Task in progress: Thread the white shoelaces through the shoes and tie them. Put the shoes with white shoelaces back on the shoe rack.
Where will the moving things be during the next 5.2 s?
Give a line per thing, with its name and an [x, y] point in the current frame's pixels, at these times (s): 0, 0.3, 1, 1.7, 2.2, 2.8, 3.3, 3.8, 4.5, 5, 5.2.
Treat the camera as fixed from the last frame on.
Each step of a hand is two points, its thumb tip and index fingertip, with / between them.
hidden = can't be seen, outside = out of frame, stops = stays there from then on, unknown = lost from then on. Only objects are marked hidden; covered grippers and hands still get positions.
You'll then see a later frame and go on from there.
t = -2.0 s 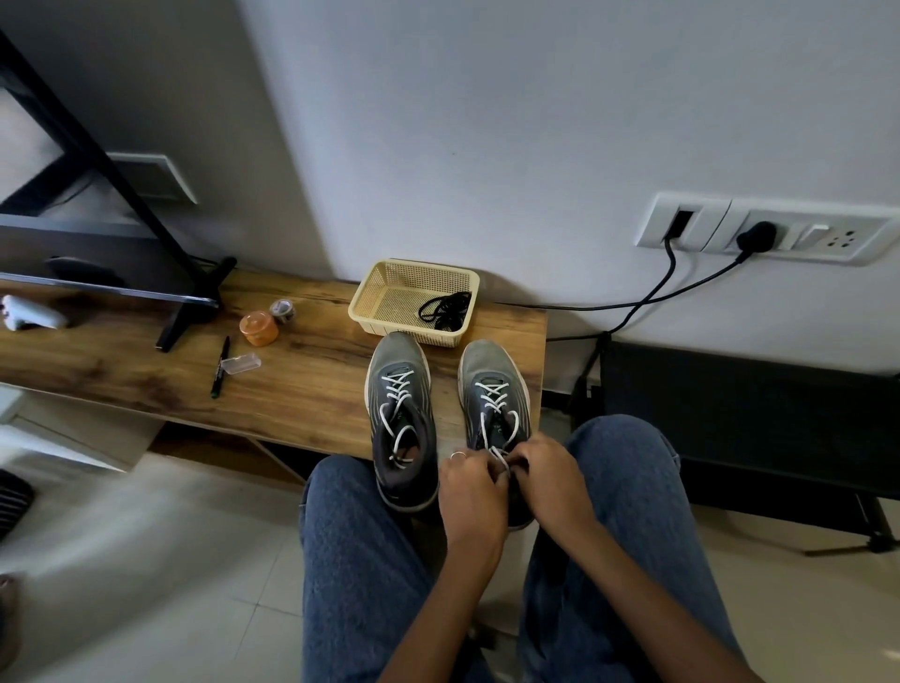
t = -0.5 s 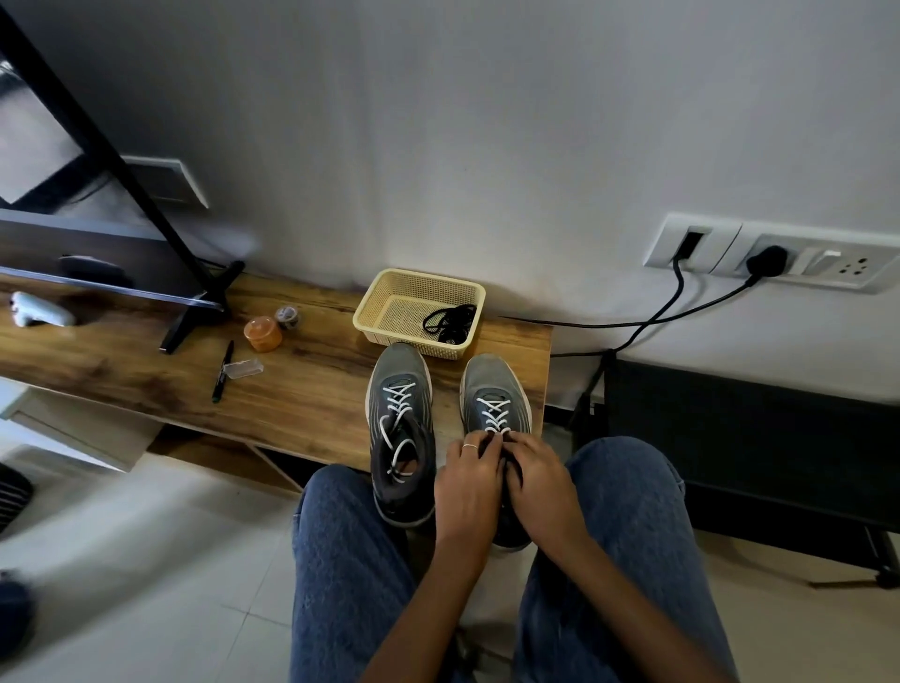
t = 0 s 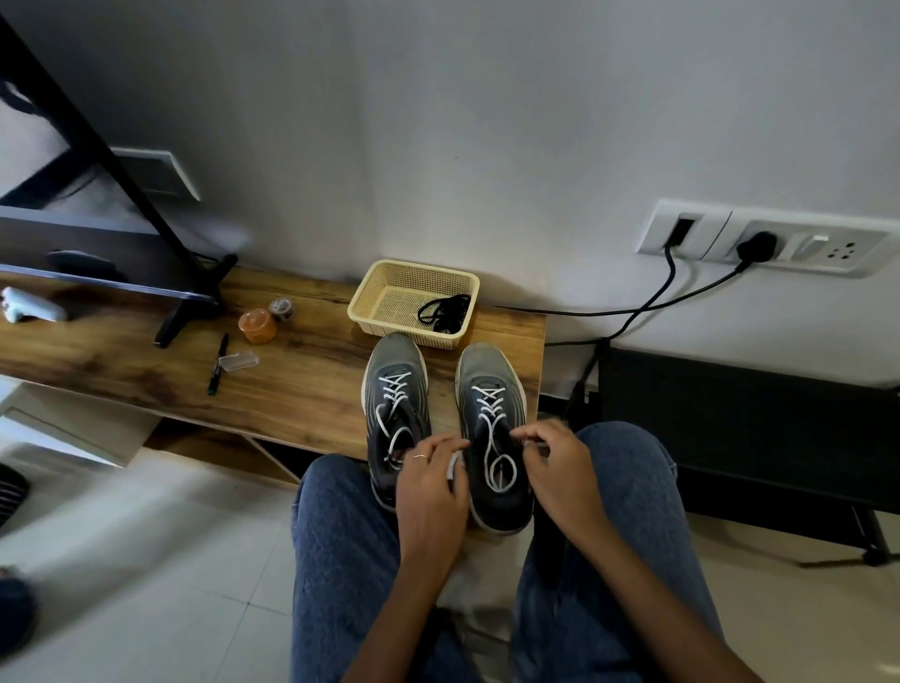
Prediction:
grey sneaker with white laces: [397, 411] [397, 411] [393, 401] [394, 404] [393, 415] [417, 451] [459, 407] [637, 378] [711, 396] [706, 403] [704, 406]
grey sneaker with white laces: [494, 434] [494, 434] [488, 415] [489, 419] [489, 422] [490, 444] [543, 406] [713, 400] [781, 416] [772, 415] [768, 416]
left hand: [458, 461]/[464, 440] [432, 491]/[402, 446] [435, 452]/[414, 453] [436, 459]/[411, 435] [416, 503]/[404, 466] [430, 523]/[424, 513] [471, 485]/[465, 474] [645, 456]/[643, 439] [724, 467]/[729, 448] [732, 473]/[727, 451] [724, 469]/[725, 439]
right hand: [530, 443]/[511, 435] [457, 490]/[474, 450] [472, 499]/[478, 468] [474, 497]/[487, 470] [489, 546]/[495, 510] [512, 509]/[497, 491] [555, 490]/[536, 469] [704, 485]/[696, 467] [794, 502]/[778, 463] [787, 487]/[771, 460] [788, 489]/[768, 457]

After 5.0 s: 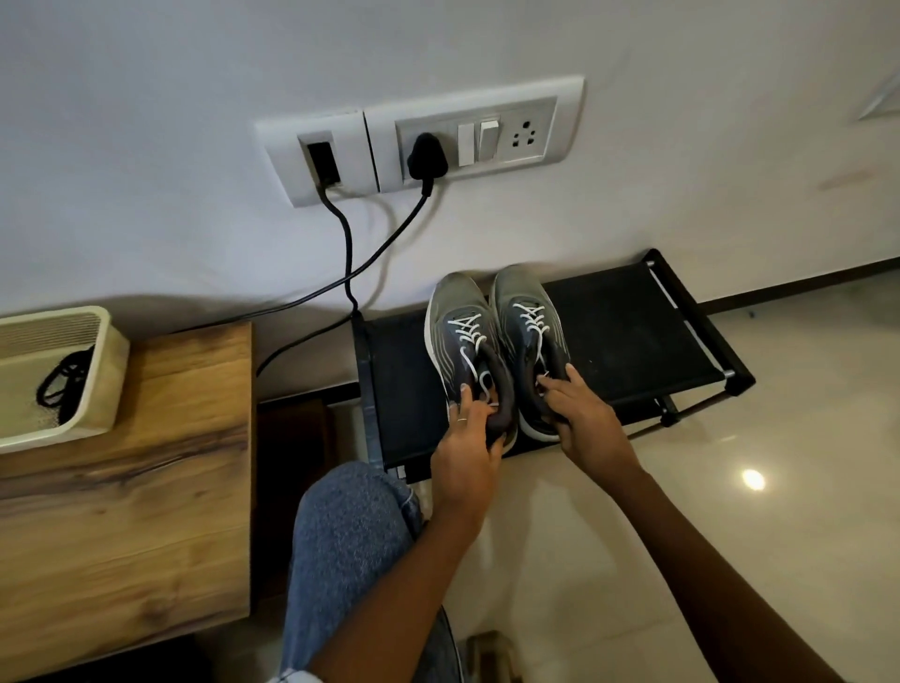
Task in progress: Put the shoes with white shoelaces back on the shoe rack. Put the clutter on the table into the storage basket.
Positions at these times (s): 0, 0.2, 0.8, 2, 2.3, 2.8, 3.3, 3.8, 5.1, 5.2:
left hand: [500, 440]/[490, 416] [490, 439]/[485, 402] [493, 438]/[465, 380] outside outside outside outside outside outside outside
right hand: [560, 424]/[539, 400] [563, 423]/[538, 395] [530, 422]/[539, 364] outside outside outside outside outside outside outside

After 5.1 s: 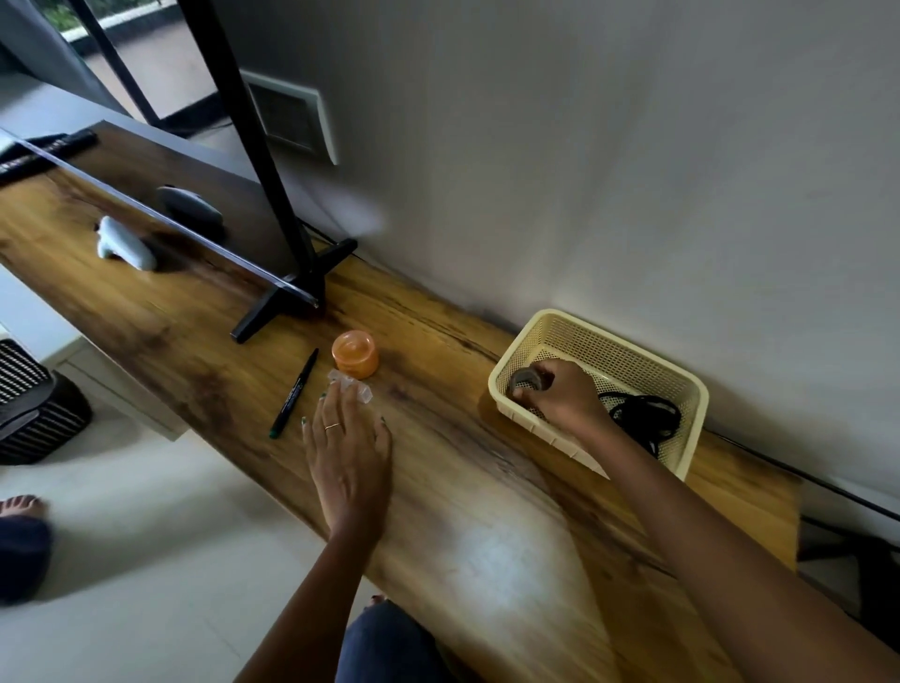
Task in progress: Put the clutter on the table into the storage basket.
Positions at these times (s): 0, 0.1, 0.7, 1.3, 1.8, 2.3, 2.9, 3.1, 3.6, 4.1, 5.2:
orange round jar: [356, 353] [356, 353] [347, 357] [356, 354] [553, 330] [551, 354] stops
small clear plastic box: [352, 386] [352, 386] [352, 386] [362, 387] [390, 384] [431, 408] [513, 374] [573, 392] [555, 412] hidden [552, 408]
black marker pen: [294, 393] [294, 393] [294, 393] [294, 393] [294, 393] [294, 393] [294, 393] [294, 393] [328, 394] [496, 366] [583, 392]
left hand: [378, 422]/[346, 386] [379, 421]/[338, 387] [365, 391]/[312, 377] [381, 392]/[336, 377] [411, 391]/[365, 371] [455, 420]/[411, 395] [466, 403]/[422, 362] [344, 417]/[296, 391] [321, 435]/[309, 434] [479, 416]/[477, 400] [576, 428]/[513, 378]
right hand: [511, 392]/[527, 380] [525, 372]/[543, 355] [350, 378]/[334, 333] [355, 370]/[347, 334] [537, 342]/[560, 298] [547, 352]/[566, 320] [516, 370]/[519, 382] [585, 404]/[578, 401] [557, 418]/[577, 428] [525, 378]/[524, 387] [557, 413]/[583, 410]

